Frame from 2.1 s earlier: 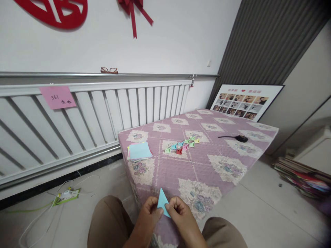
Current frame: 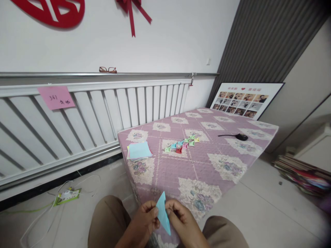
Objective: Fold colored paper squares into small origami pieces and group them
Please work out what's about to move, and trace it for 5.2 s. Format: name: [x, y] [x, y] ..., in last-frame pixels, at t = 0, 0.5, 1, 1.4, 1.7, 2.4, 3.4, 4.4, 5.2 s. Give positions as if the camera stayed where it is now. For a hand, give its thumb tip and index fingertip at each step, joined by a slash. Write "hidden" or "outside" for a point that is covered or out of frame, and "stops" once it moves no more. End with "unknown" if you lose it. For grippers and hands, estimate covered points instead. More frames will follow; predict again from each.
light blue folded origami paper: [163, 214] [163, 212] [163, 210] [162, 210] [158, 208] [161, 207] [162, 205] [158, 209] [159, 209]
left hand: [159, 209]/[158, 212] [160, 207]/[160, 212] [157, 206]/[159, 198] [156, 201]/[158, 197] [153, 199]/[157, 196] [152, 202]/[158, 200] [154, 211]/[159, 201] [157, 208]/[160, 214] [158, 216]/[159, 226]
right hand: [165, 206]/[163, 212] [166, 217]/[164, 219] [164, 217]/[160, 218] [161, 214]/[160, 219] [159, 221]/[157, 217] [161, 212]/[158, 215] [166, 213]/[163, 214] [164, 220]/[158, 211] [165, 215]/[158, 212]

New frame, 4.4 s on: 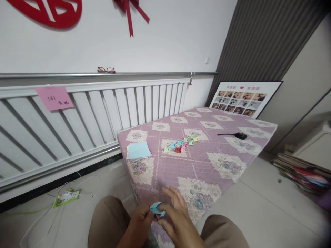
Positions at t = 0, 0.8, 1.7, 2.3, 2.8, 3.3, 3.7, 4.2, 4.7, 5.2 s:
light blue folded origami paper: [157, 209] [158, 209] [161, 209] [164, 208] [163, 220] [166, 233] [167, 219] [168, 222] [168, 217] [166, 208]
left hand: [156, 208]/[160, 213] [157, 216]/[158, 225] [155, 213]/[162, 205] [152, 224]/[159, 197] [157, 215]/[168, 211] [167, 233]/[161, 233] [165, 217]/[160, 221] [166, 220]/[160, 221] [165, 213]/[161, 216] [163, 213]/[160, 212]
right hand: [163, 219]/[157, 210] [164, 214]/[157, 211] [167, 209]/[164, 209] [167, 218]/[163, 218] [166, 228]/[163, 231] [166, 240]/[169, 242] [168, 217]/[170, 226] [168, 231]/[163, 229] [168, 228]/[163, 228] [167, 210]/[168, 195]

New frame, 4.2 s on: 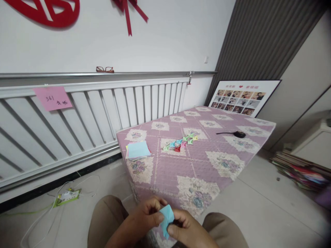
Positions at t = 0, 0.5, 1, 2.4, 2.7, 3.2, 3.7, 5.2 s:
light blue folded origami paper: [166, 219] [166, 215] [164, 206] [166, 210] [168, 209] [165, 205] stops
left hand: [165, 218]/[158, 219] [163, 211]/[160, 214] [162, 211]/[159, 210] [166, 218]/[169, 216] [164, 216]/[165, 217] [162, 213]/[161, 195] [160, 208]/[160, 196] [160, 205]/[159, 207]
right hand: [167, 228]/[161, 227] [166, 225]/[162, 226] [166, 208]/[167, 193] [170, 200]/[172, 210] [170, 199]/[171, 208] [167, 196]/[168, 201] [165, 197]/[165, 201] [168, 209]/[169, 213]

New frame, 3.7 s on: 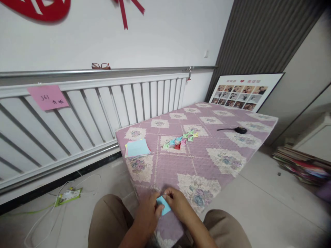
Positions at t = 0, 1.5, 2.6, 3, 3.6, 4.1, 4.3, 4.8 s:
left hand: [161, 207]/[160, 195] [161, 204]/[159, 206] [160, 218]/[165, 213] [159, 203]/[160, 200] [158, 204]/[160, 199] [160, 205]/[161, 202] [159, 204]/[161, 202] [160, 203]/[162, 204]
right hand: [165, 195]/[165, 200] [169, 208]/[170, 212] [169, 204]/[169, 199] [169, 205]/[169, 199] [169, 204]/[169, 201] [169, 204]/[168, 202] [169, 206]/[167, 205] [168, 206]/[169, 209]

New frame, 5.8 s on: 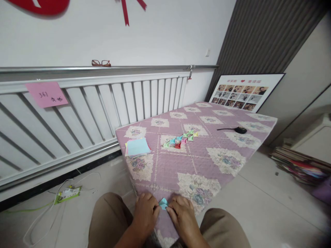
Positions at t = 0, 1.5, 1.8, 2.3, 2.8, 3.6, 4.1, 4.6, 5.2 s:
left hand: [157, 206]/[157, 209] [162, 203]/[164, 201] [162, 203]/[164, 201] [161, 204]/[163, 201] [160, 209]/[165, 201] [161, 207]/[164, 201] [161, 202]/[164, 202] [158, 203]/[161, 198] [157, 202]/[162, 202]
right hand: [168, 206]/[168, 210] [172, 202]/[171, 205] [170, 202]/[170, 202] [171, 202]/[171, 205] [171, 209]/[166, 206] [169, 207]/[167, 205] [167, 201]/[165, 202] [167, 199]/[164, 200] [169, 204]/[166, 205]

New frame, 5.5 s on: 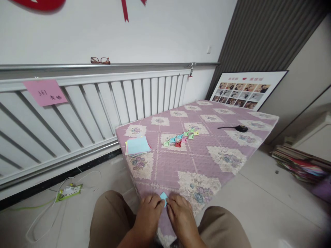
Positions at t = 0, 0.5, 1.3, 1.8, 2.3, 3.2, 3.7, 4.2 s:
left hand: [161, 207]/[165, 201] [160, 211]/[166, 202] [157, 202]/[163, 201] [159, 201]/[163, 203] [159, 199]/[161, 203] [158, 199]/[160, 203] [159, 197]/[160, 201] [159, 196]/[158, 200]
right hand: [171, 205]/[164, 200] [164, 190]/[168, 192] [169, 205]/[163, 200] [167, 204]/[164, 202] [165, 200]/[165, 202] [166, 200]/[167, 202] [167, 197]/[168, 201] [166, 195]/[169, 199]

